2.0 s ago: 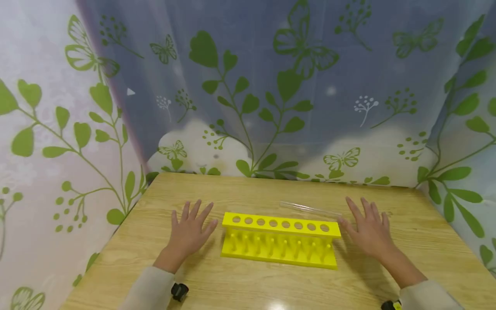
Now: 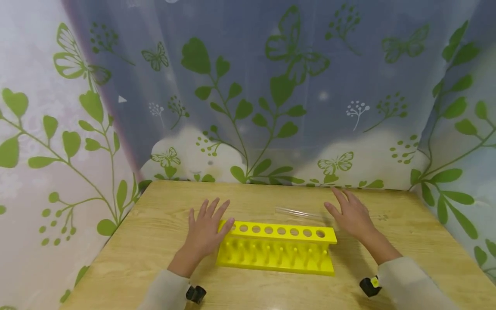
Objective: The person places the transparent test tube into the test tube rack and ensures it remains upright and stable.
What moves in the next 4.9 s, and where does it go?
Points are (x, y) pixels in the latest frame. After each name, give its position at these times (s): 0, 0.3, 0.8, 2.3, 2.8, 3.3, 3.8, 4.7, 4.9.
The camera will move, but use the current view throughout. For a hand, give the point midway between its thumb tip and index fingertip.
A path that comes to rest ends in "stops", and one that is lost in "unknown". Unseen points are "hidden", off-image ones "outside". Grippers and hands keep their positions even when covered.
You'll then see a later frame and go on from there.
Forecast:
left hand: (233, 207) (238, 208) (246, 210) (255, 220) stops
right hand: (325, 193) (324, 192) (320, 193) (309, 203) (306, 206) (304, 208) (304, 210) (300, 210) (299, 210)

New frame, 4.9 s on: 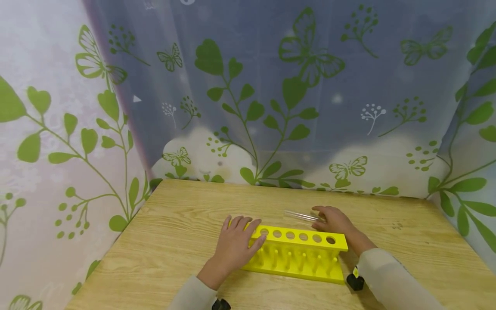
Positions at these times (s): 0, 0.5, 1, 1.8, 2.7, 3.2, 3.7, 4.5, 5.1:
transparent test tube: (315, 218) (315, 218) (314, 218) (317, 214) (328, 201) (331, 200) (333, 199) (334, 198) (337, 199)
right hand: (309, 214) (307, 214) (309, 215) (313, 212) (324, 201) (327, 199) (327, 196) (328, 196) (330, 198)

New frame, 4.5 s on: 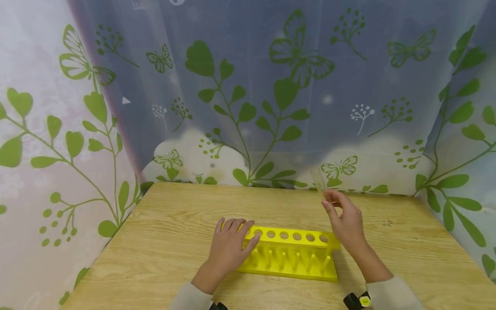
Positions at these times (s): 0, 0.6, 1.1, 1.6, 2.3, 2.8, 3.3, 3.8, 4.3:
right hand: (320, 195) (323, 197) (323, 200) (325, 202) (325, 203) (325, 202) (322, 203) (321, 204) (319, 206)

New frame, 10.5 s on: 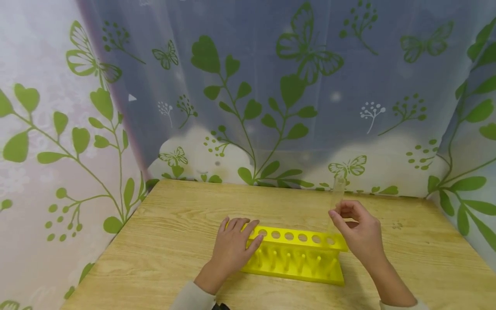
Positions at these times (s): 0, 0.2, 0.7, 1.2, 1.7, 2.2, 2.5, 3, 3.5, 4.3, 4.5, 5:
transparent test tube: (336, 206) (336, 206) (334, 208) (334, 208) (333, 210) (333, 210) (333, 210) (333, 211) (333, 211) (333, 211) (333, 212) (332, 216)

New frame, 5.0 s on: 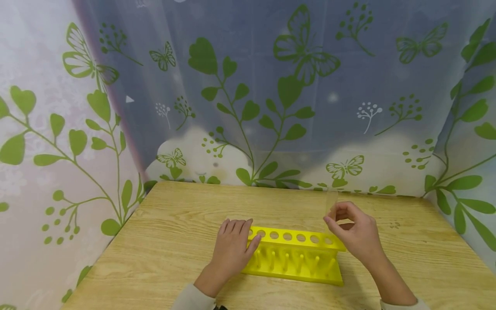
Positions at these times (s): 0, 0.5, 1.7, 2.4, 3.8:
transparent test tube: (329, 216) (330, 220) (329, 226) (330, 227) (331, 231)
right hand: (323, 212) (324, 217) (322, 221) (322, 223) (323, 226)

